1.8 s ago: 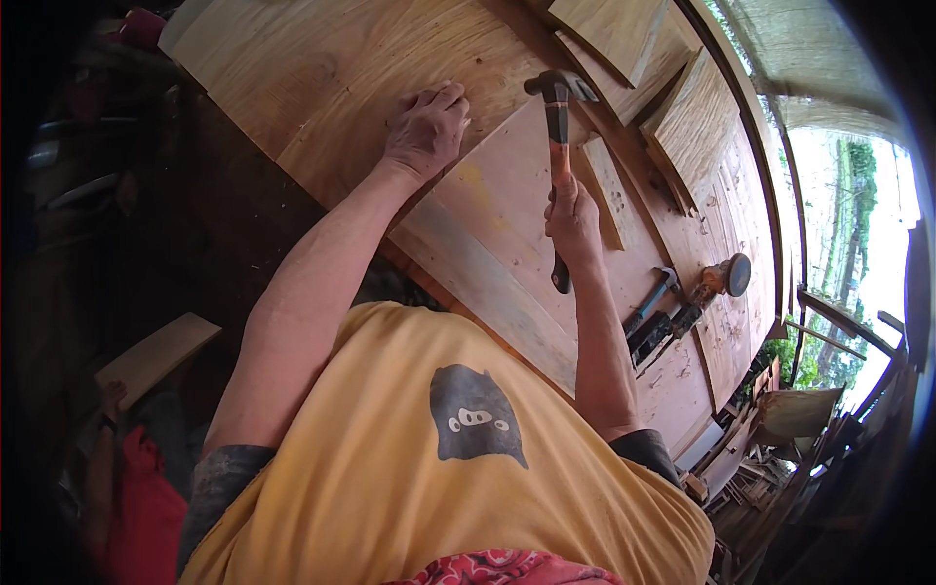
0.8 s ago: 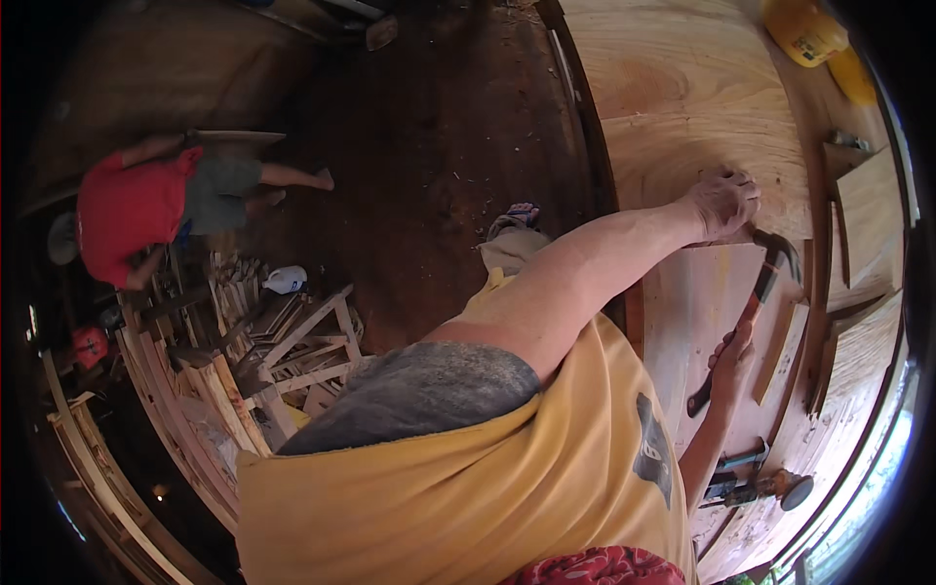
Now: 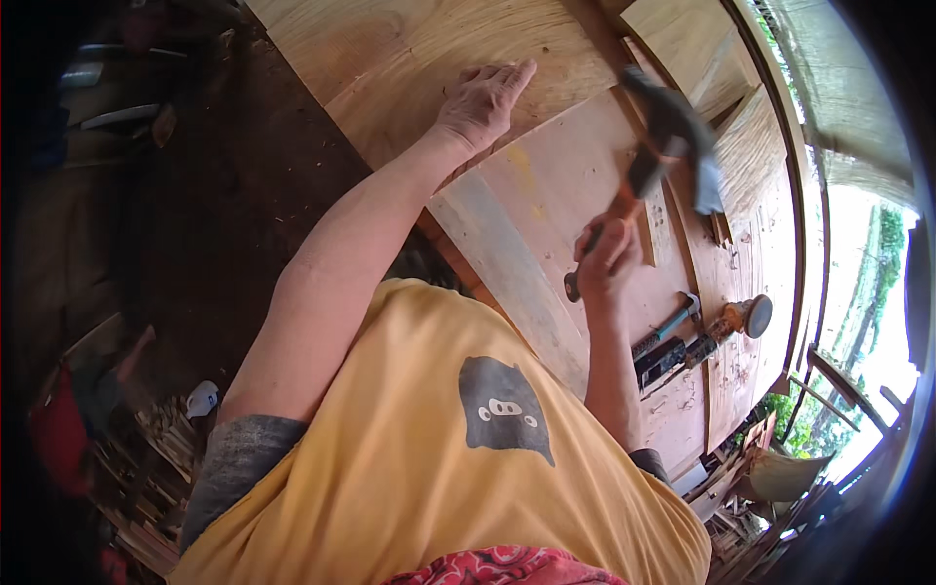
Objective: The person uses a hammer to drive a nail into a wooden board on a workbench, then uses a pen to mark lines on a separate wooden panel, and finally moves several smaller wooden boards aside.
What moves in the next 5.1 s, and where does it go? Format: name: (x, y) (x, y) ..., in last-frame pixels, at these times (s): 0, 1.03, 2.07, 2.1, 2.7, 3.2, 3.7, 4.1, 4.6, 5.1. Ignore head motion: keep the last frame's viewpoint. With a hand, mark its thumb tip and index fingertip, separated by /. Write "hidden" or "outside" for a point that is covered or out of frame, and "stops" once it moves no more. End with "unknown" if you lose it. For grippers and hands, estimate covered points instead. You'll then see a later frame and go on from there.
claw hammer with orange and black handle: (636, 183) (568, 176) (484, 224) (492, 222) (536, 226) (498, 245) (496, 309) (489, 261) (484, 312) (421, 271)
left hand: (501, 91)/(532, 59) (501, 89)/(528, 61) (551, 104)/(577, 82) (551, 104)/(576, 83) (548, 104)/(571, 87) (551, 105)/(577, 88) (556, 101)/(576, 73) stops
right hand: (610, 213)/(587, 226) (570, 197)/(567, 224) (475, 252)/(451, 263) (477, 246)/(450, 261) (505, 261)/(476, 260) (469, 258)/(456, 273) (441, 332)/(407, 315) (447, 297)/(412, 293) (421, 317)/(414, 306) (404, 283)/(404, 305)

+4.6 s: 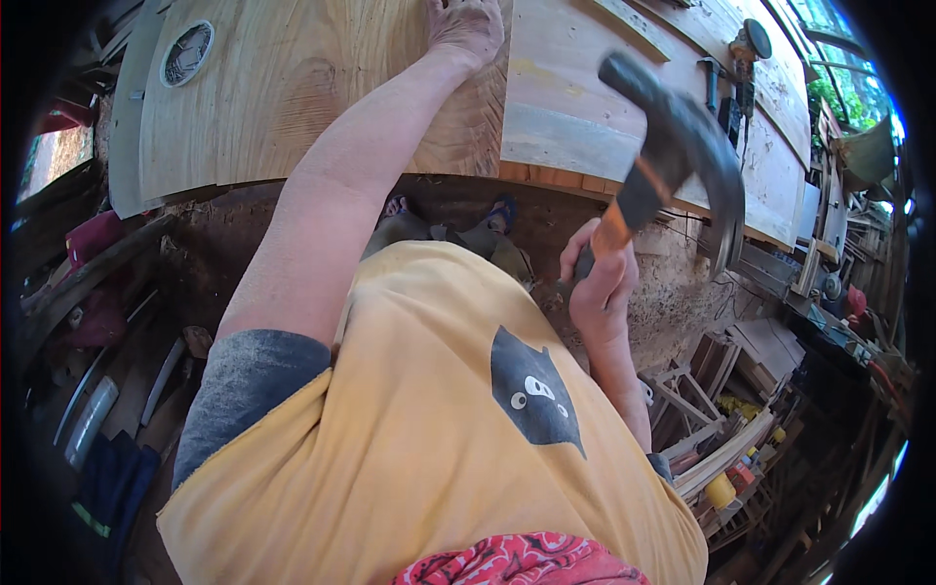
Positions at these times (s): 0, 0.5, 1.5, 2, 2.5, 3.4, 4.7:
claw hammer with orange and black handle: (636, 197) (533, 214) (506, 107) (517, 90) (510, 56) (507, 67) (512, 68)
left hand: (487, 10)/outside (493, 6)/outside (405, 49)/(400, 52) (392, 87)/(314, 49) unknown
right hand: (607, 238)/(578, 238) (533, 233)/(543, 249) (508, 142)/(540, 142) (513, 109)/(508, 126) (514, 58)/(515, 95) (516, 76)/(529, 98) (520, 82)/(541, 101)

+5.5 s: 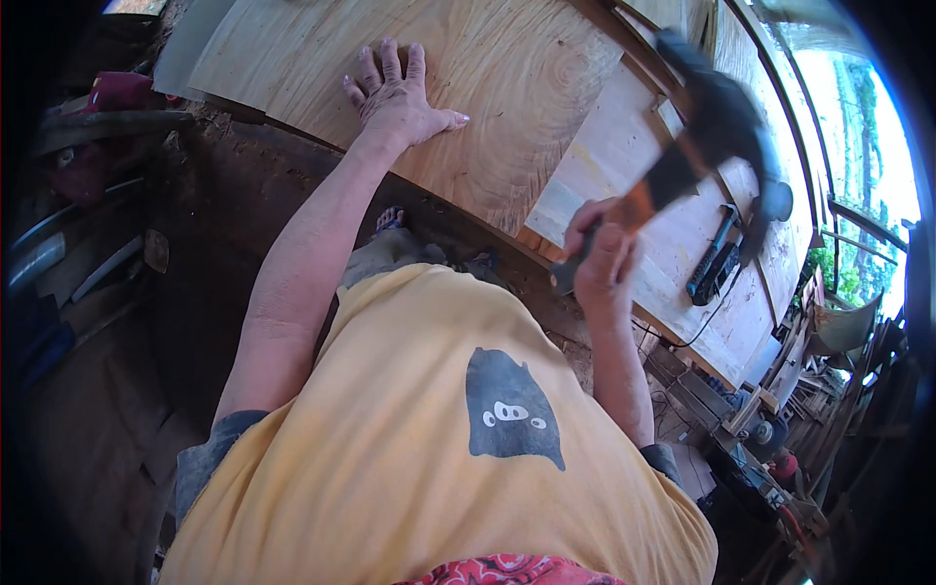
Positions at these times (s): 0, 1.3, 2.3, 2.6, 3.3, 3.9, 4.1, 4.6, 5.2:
claw hammer with orange and black handle: (661, 178) (601, 149) (516, 143) (604, 83) (519, 131) (555, 204) (556, 207) (554, 189) (668, 188)
right hand: (612, 222)/(575, 230) (593, 188)/(566, 212) (527, 154)/(530, 174) (598, 131)/(558, 144) (534, 149)/(539, 172) (532, 231)/(538, 245) (523, 250)/(532, 268) (515, 242)/(534, 251) (568, 219)/(575, 224)

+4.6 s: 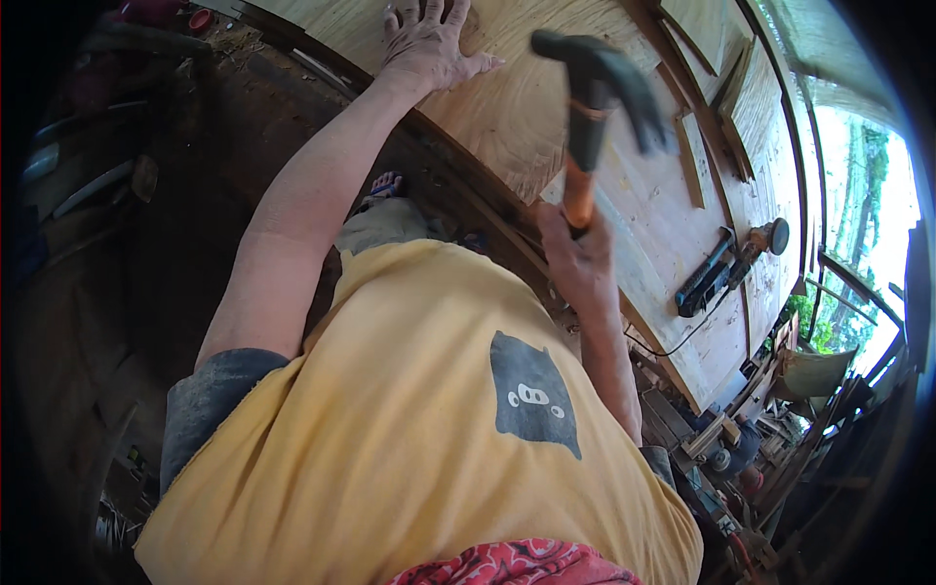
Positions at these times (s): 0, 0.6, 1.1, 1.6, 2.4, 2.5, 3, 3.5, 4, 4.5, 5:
claw hammer with orange and black handle: (582, 161) (698, 178) (587, 198) (570, 239) (629, 168) (633, 159) (620, 215) (672, 92) (658, 49) (608, 53) (639, 25)
left hand: (488, 57)/outside (490, 57)/outside (493, 65)/(472, 10) (522, 83)/(517, 40) (518, 82)/(514, 38) (517, 80)/(512, 35) (519, 84)/(512, 39) (517, 85)/(508, 37) stops
right hand: (536, 204)/(550, 219) (597, 187)/(602, 195) (560, 230)/(570, 239) (562, 262)/(571, 269) (617, 192)/(622, 202) (621, 181)/(623, 189) (603, 230)/(608, 239) (641, 108)/(647, 118) (664, 47)/(643, 75) (615, 53)/(616, 86) (644, 24)/(622, 50)

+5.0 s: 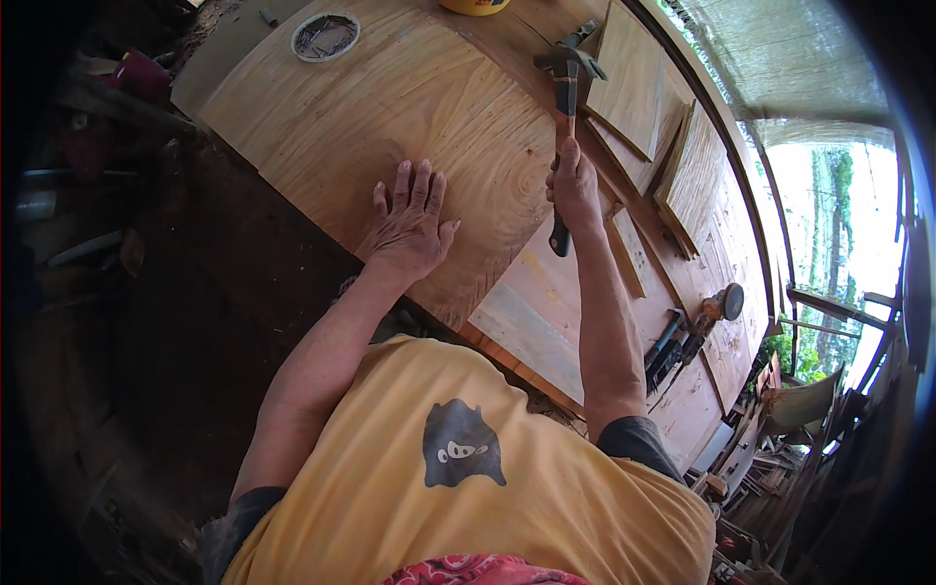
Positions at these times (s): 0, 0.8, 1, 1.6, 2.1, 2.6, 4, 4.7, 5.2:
claw hammer with orange and black handle: (565, 135) (521, 332) (506, 342) (516, 349) (537, 352) (547, 268) (674, 407) stops
small narrow wooden block: (629, 252) (629, 252) (629, 252) (629, 252) (629, 252) (629, 252) (633, 254) (703, 285) (697, 291)
left hand: (449, 218)/(436, 171) (522, 114)/(515, 75) (531, 112)/(527, 76) (540, 128)/(546, 101) (525, 203)/(538, 174) (496, 189)/(494, 156) unknown
right hand: (568, 133)/(551, 162) (520, 350)/(494, 365) (503, 362)/(478, 368) (509, 372)/(482, 378) (529, 366)/(501, 372) (553, 281)/(543, 298) (629, 289)/(653, 279) (684, 291)/(698, 301) (658, 246)/(665, 241)

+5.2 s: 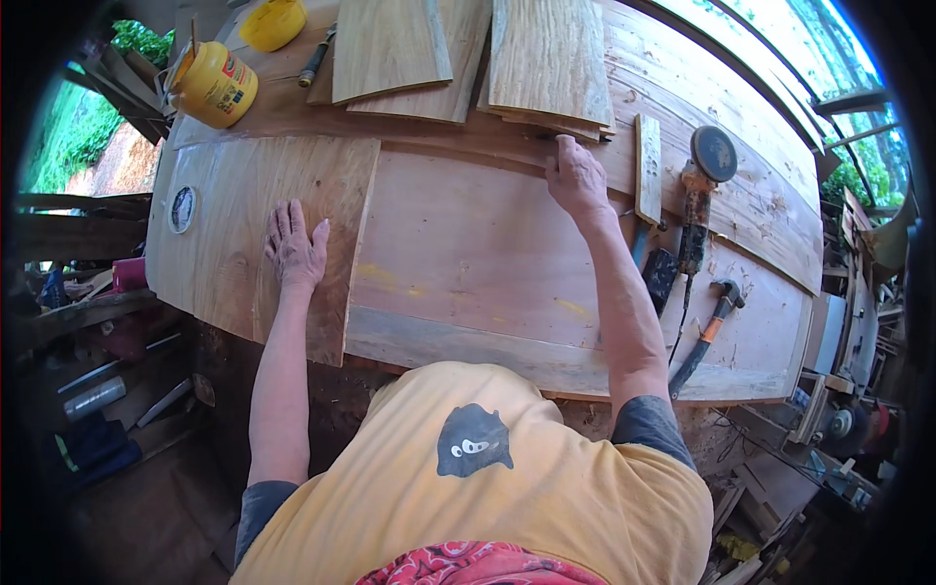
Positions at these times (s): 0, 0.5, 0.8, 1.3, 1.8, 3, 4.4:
pen with black cap: (553, 137) (509, 172) (480, 198) (374, 255) (307, 222) (326, 209) (316, 209)
left hand: (322, 220)/(291, 197) (333, 217)/(298, 196) (336, 212)/(297, 191) (324, 146)/(288, 133) (263, 201)/(252, 174) (184, 168)/(179, 156) (207, 27)/(208, 25)
right hand: (554, 153)/(561, 141) (568, 149)/(571, 144) (466, 137)/(476, 137) (374, 208)/(384, 214) (316, 182)/(323, 194) (338, 189)/(346, 185) (331, 196)/(338, 191)

